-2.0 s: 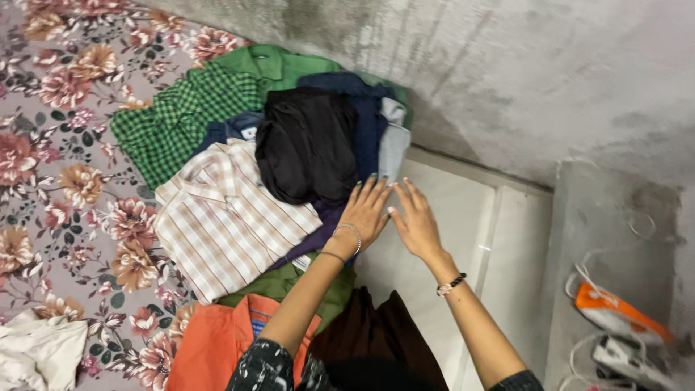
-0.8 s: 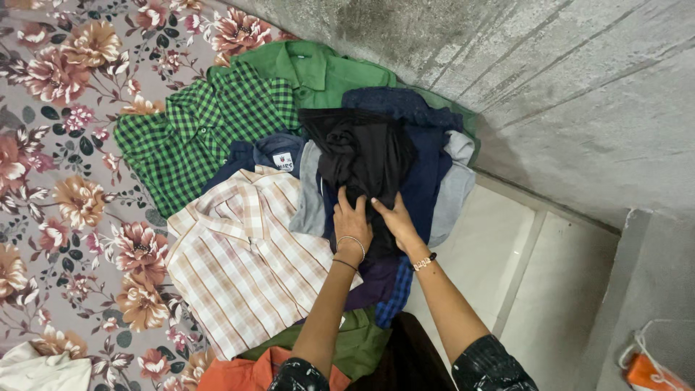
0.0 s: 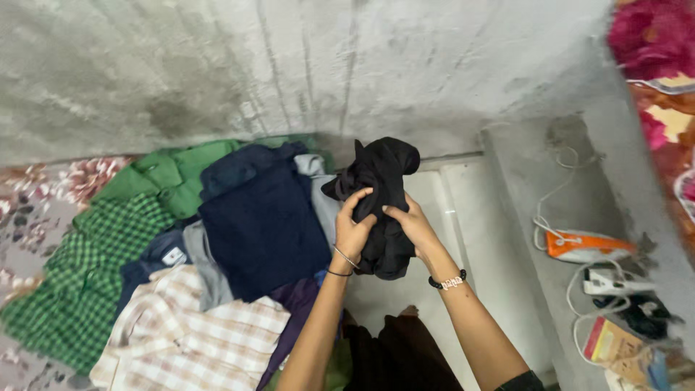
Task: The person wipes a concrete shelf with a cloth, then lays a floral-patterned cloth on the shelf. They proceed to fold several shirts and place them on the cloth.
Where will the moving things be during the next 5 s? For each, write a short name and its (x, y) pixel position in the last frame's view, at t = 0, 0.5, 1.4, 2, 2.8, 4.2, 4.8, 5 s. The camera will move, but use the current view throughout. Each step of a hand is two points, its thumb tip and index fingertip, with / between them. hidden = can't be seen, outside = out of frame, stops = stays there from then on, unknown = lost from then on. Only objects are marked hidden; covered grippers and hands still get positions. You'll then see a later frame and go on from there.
black garment: (378, 204) outside outside outside outside outside outside outside
left hand: (375, 218)/(372, 191) (694, 149)/outside outside outside outside outside outside outside
right hand: (385, 210)/(384, 189) outside outside outside outside outside outside outside

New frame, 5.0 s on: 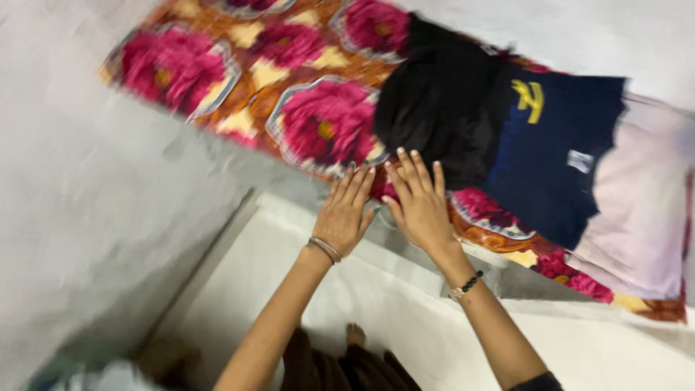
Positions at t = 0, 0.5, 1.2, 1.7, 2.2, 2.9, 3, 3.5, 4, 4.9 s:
plain navy folded shirt: hidden outside outside outside outside outside outside (161, 225) (295, 28) (351, 25)
left hand: (377, 212)/(370, 170) (209, 359)/(181, 336) outside outside outside outside outside (98, 255)/(79, 203) (269, 20)/outside outside
right hand: (386, 199)/(389, 163) (217, 352)/(187, 331) outside outside outside outside outside/(111, 387) (236, 213)/(233, 179) (360, 46)/(366, 12) outside

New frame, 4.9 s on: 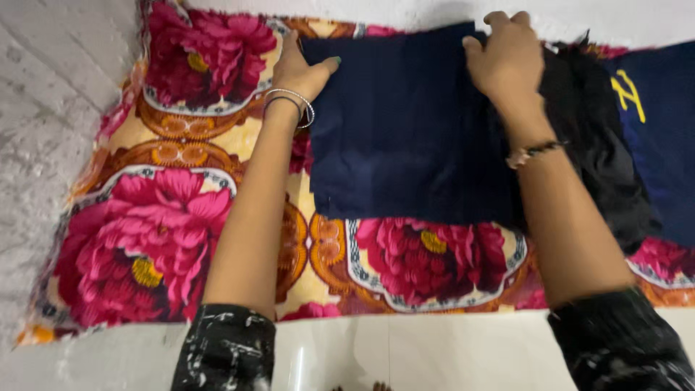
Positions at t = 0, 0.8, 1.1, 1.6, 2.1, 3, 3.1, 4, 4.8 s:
left hand: (331, 61)/(293, 29) (356, 58)/(353, 28) (370, 82)/(360, 49) (363, 253)/(338, 192) outside/(332, 349) outside outside outside outside
right hand: (467, 44)/(489, 22) (423, 56)/(434, 42) (407, 59)/(421, 36) (400, 210)/(398, 162) (410, 375)/(410, 314) outside outside outside outside

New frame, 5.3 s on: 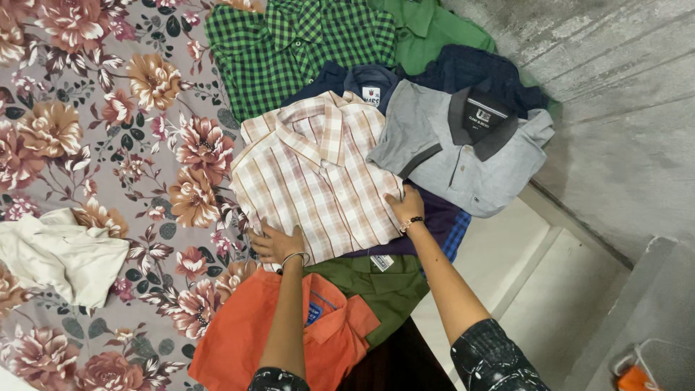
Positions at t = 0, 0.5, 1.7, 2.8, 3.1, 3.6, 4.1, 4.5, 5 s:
grey polo shirt with dark collar: (462, 147) (453, 133) (444, 150) outside outside outside outside outside outside
left hand: (297, 227)/(260, 219) (376, 169)/(367, 144) (408, 154)/(418, 136) outside outside outside outside outside outside
right hand: (384, 195)/(401, 188) (450, 185)/(463, 173) (480, 161)/(491, 145) outside outside outside outside outside outside

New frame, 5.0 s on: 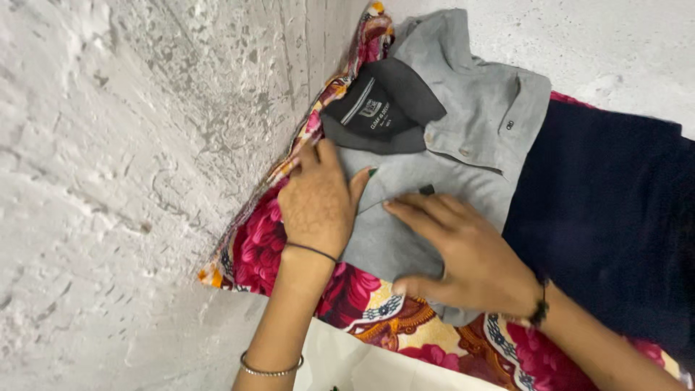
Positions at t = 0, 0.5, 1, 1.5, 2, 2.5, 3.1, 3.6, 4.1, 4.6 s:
grey polo shirt with dark collar: (440, 163) (438, 163) (439, 161) (449, 160) (436, 159) (429, 168) (429, 168) (429, 168) (447, 210) (449, 213)
left hand: (369, 170)/(327, 146) (356, 194)/(333, 158) (426, 49)/(407, 3) (413, 28)/(424, 0) (417, 63)/(404, 29) (429, 75)/(426, 44) (429, 100)/(428, 72) (401, 253)/(382, 211) (375, 246)/(383, 233) (407, 317)/(397, 282)
right hand: (399, 279)/(394, 203) (425, 275)/(401, 219) (521, 63)/(539, 75) (527, 71)/(549, 53) (481, 79)/(491, 59) (436, 98)/(454, 64) (445, 94)/(457, 66) (447, 177)/(454, 151) outside/(432, 363) (485, 303)/(489, 278)

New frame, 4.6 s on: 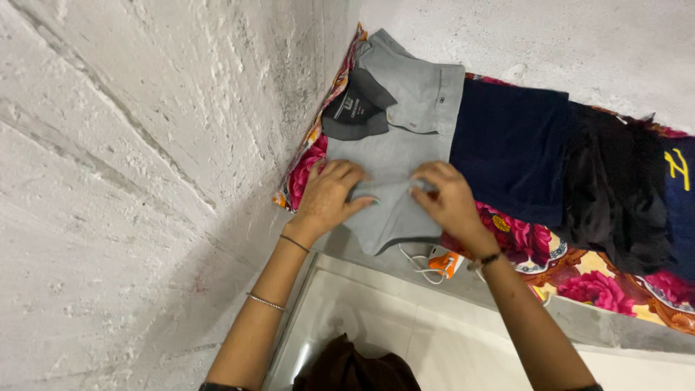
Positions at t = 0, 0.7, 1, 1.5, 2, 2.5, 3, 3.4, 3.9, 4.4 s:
grey polo shirt with dark collar: (393, 141) (398, 132) (402, 123) (402, 123) (405, 120) (398, 133) (387, 137) stops
left hand: (368, 201)/(363, 179) (367, 150)/(363, 148) (384, 127)/(377, 118) (341, 226)/(336, 221) (365, 152)/(372, 142) (370, 189)/(363, 175) (361, 194)/(342, 162) (340, 219)/(336, 184) (304, 283)/(285, 249) outside
right hand: (412, 192)/(414, 178) (414, 144)/(410, 146) (415, 116)/(409, 127) (427, 123)/(422, 130) (418, 172)/(413, 148) (397, 206)/(397, 189) (389, 210)/(396, 180) (349, 218)/(347, 186) (319, 278)/(307, 247) outside

